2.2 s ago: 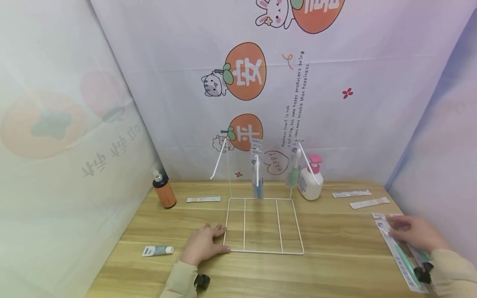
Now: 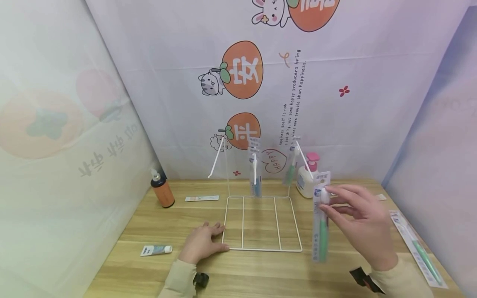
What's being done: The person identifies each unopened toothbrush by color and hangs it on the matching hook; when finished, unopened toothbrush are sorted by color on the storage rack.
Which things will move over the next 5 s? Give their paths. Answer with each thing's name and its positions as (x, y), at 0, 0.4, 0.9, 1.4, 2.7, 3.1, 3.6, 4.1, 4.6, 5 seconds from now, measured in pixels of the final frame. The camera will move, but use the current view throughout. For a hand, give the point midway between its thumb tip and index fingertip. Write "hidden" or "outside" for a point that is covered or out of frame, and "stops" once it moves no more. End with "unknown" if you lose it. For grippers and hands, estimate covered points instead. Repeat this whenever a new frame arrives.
packaged green toothbrush: (321, 217) (315, 212) (303, 191) (297, 174) (295, 169) stops
right hand: (331, 203) (324, 200) (310, 180) (304, 163) (303, 158) (306, 160) (349, 179) (400, 208) (409, 220) (407, 222)

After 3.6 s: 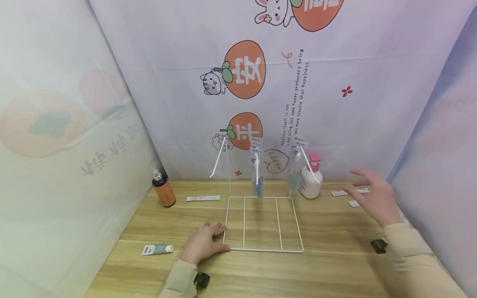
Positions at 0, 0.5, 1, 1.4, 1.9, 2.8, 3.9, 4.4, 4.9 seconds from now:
packaged green toothbrush: (420, 250) (420, 250) (417, 248) (416, 248) (416, 247) (367, 213) (320, 212) (306, 189) (299, 176)
right hand: (351, 180) (403, 209) (411, 222) (409, 223) (409, 222) (370, 190) (325, 198) (313, 180) (308, 166)

